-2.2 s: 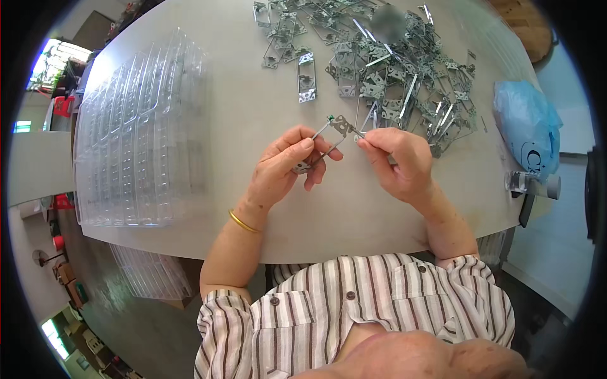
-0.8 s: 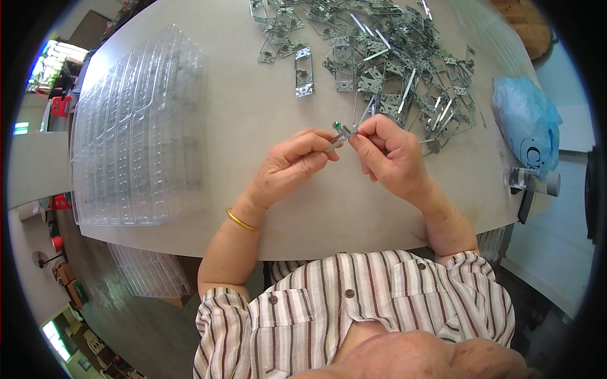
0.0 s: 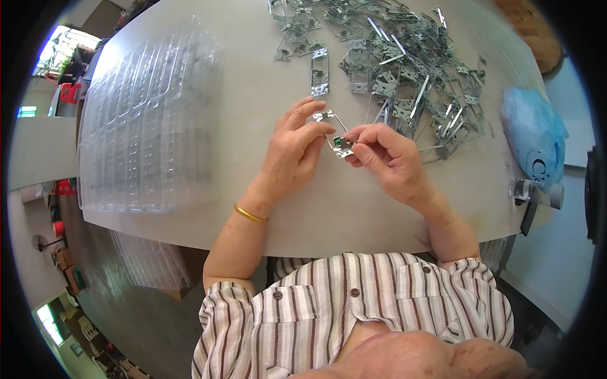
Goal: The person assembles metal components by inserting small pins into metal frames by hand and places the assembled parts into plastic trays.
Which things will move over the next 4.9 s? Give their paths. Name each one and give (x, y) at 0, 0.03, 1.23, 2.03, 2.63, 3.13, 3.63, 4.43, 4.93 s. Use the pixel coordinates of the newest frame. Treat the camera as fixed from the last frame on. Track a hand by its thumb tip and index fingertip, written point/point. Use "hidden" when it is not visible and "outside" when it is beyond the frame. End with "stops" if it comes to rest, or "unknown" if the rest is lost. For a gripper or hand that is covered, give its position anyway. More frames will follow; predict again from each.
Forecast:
metal frame with green screw: (333, 134) (332, 134) (320, 137) (299, 143) (76, 171) (90, 162) (96, 165) hidden hidden
thin metal pin tool: (347, 142) (347, 143) (341, 142) (344, 137) (354, 133) (355, 135) (356, 138) (338, 179) (331, 182)
left hand: (319, 138)/(330, 133) (317, 137)/(329, 132) (307, 124)/(307, 118) (288, 168)/(282, 169) (77, 176)/(76, 177) (87, 169)/(87, 170) (83, 166)/(81, 167) outside/(472, 356) (524, 325)/(548, 297)
right hand: (360, 146)/(360, 145) (356, 150)/(357, 147) (338, 152)/(341, 152) (344, 144)/(348, 144) (353, 139)/(356, 143) unknown

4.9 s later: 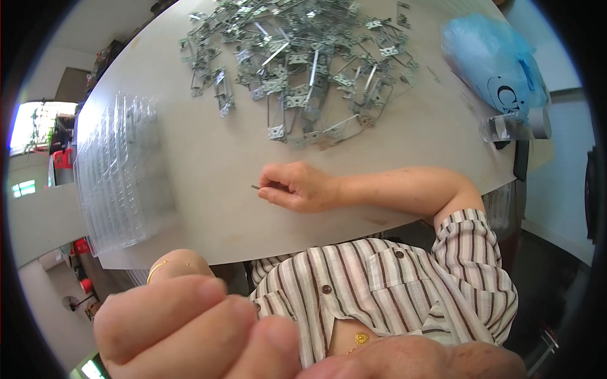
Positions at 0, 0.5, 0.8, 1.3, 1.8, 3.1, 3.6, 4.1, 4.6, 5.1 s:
thin metal pin tool: (257, 188) (260, 217) (261, 228) (262, 226) (262, 226) hidden hidden hidden (275, 231) (254, 192)
rectangular metal frame: (224, 93) (224, 93) (224, 93) (224, 92) (232, 119) (212, 157) (212, 157) (212, 157) (214, 142) (222, 153)
rectangular metal frame: hidden hidden hidden (227, 84) (242, 109) stops
left hand: (362, 374)/(370, 358) (151, 91)/(158, 77) (210, 92)/(200, 89) (215, 101)/(211, 99) (220, 114)/(224, 112) (398, 311)/(343, 273) (396, 322)/(334, 265) (325, 195)/(310, 187) (225, 148)/(210, 139) (209, 128)/(240, 128)
right hand: (266, 193)/(270, 187) (266, 221)/(271, 213) (270, 231)/(275, 220) (271, 229)/(278, 219) (272, 230)/(277, 219) (259, 257)/(263, 253) (267, 251)/(270, 245) (282, 234)/(284, 228) (284, 232)/(288, 222) (262, 189)/(261, 184)

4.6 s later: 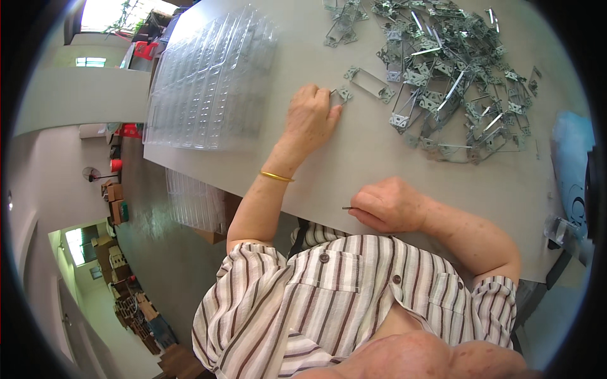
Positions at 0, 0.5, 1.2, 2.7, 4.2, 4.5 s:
thin metal pin tool: (348, 208) (354, 163) (360, 85) (359, 103) (367, 100) (379, 115)
rectangular metal frame: (332, 98) (346, 112) (339, 115) (330, 126) (344, 103) (351, 110)
left hand: (337, 109)/(327, 93) (340, 83)/(369, 100) (345, 90)/(379, 121) (341, 98)/(369, 144) (344, 98)/(371, 108) (349, 106)/(374, 119)
right hand: (356, 213)/(365, 207) (368, 165)/(372, 160) (369, 83)/(371, 76) (371, 101)/(361, 88) (372, 97)/(372, 90) (372, 92)/(373, 108)

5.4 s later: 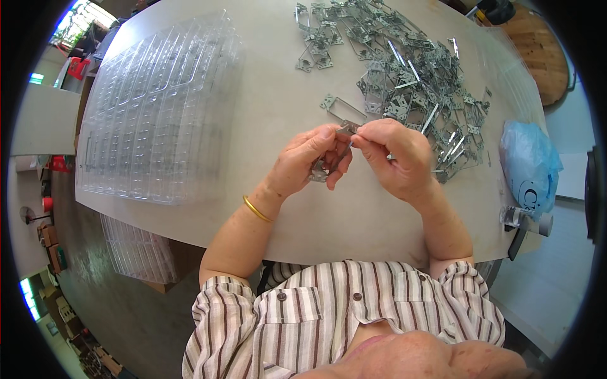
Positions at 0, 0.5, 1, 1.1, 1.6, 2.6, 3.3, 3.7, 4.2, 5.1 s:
thin metal pin tool: (352, 134) (374, 128) (372, 126) (372, 126) (371, 124) (363, 116) (367, 128) (368, 123) (370, 118) (363, 135)
rectangular metal frame: (333, 152) (338, 140) (333, 121) (341, 122) (337, 145) (337, 141) (338, 137) (345, 149) (328, 140) (328, 146)
left hand: (327, 125)/(355, 144) (330, 129)/(348, 120) (319, 130)/(326, 95) (327, 137)/(331, 99) (320, 126)/(342, 133) (329, 130)/(343, 139) (340, 148)/(344, 130) (349, 163)/(352, 139) (319, 118)/(341, 120) (320, 124)/(345, 131)
right hand: (358, 139)/(365, 132) (375, 131)/(385, 126) (370, 117)/(375, 122) (375, 112)/(381, 117) (371, 124)/(381, 120) (369, 125)/(378, 121) (365, 133)/(361, 127) (368, 126)/(368, 131) (375, 123)/(380, 116) (360, 138)/(365, 130)

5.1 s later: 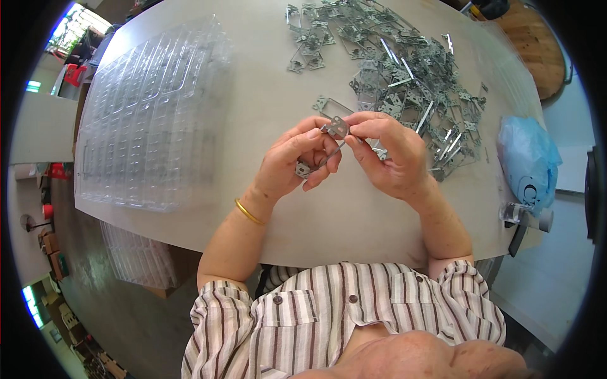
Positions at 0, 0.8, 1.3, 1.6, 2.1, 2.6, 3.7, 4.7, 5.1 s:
thin metal pin tool: (355, 135) (351, 118) (351, 128) (359, 130) (357, 121) (325, 156) (365, 108) (361, 108) (362, 115)
rectangular metal frame: (321, 148) (312, 143) (333, 133) (322, 126) (339, 122) (333, 122) (333, 129) (337, 141) (338, 146)
left hand: (312, 126)/(338, 132) (300, 124)/(329, 130) (332, 145)/(336, 121) (329, 141)/(327, 114) (332, 137)/(324, 112) (317, 123)/(325, 123) (310, 130)/(318, 140) (320, 136)/(321, 149) (321, 139)/(325, 148)
right hand: (352, 139)/(357, 131) (361, 125)/(357, 118) (357, 138)/(358, 133) (367, 137)/(370, 134) (361, 132)/(363, 124) (345, 153)/(345, 151) (376, 118)/(378, 116) (371, 120)/(372, 110) (367, 120)/(366, 127)

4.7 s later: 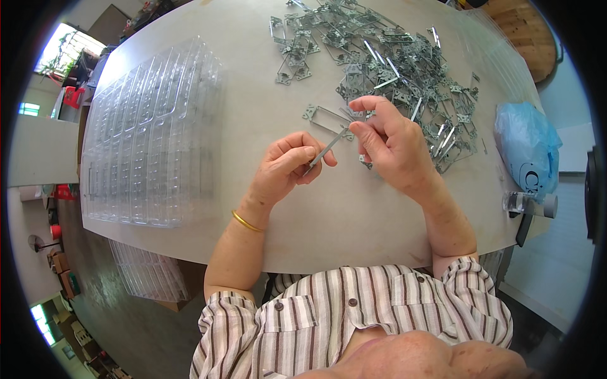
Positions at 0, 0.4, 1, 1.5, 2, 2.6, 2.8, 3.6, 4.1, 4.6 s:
thin metal pin tool: (347, 114) (348, 120) (358, 108) (353, 117) (352, 134) (348, 127) (344, 117) (357, 115) hidden hidden
rectangular metal frame: (327, 149) (328, 153) (344, 155) (313, 138) (314, 147) (309, 155) (306, 140) (329, 140) (335, 125) (340, 124)
left hand: (310, 145)/(312, 157) (311, 147)/(316, 157) (328, 161)/(326, 183) (290, 127)/(309, 165) (292, 134)/(305, 176) (285, 143)/(292, 185) (283, 132)/(298, 167) (328, 158)/(318, 143) (314, 135)/(317, 126) (303, 141)/(303, 137)
right hand: (358, 124)/(358, 114) (354, 125)/(354, 132) (365, 110)/(366, 116) (355, 122)/(357, 114) (346, 136)/(353, 126) (352, 125)/(351, 118) (353, 128)/(354, 122) (360, 125)/(361, 125) (363, 114)/(361, 111) (385, 99)/(379, 99)

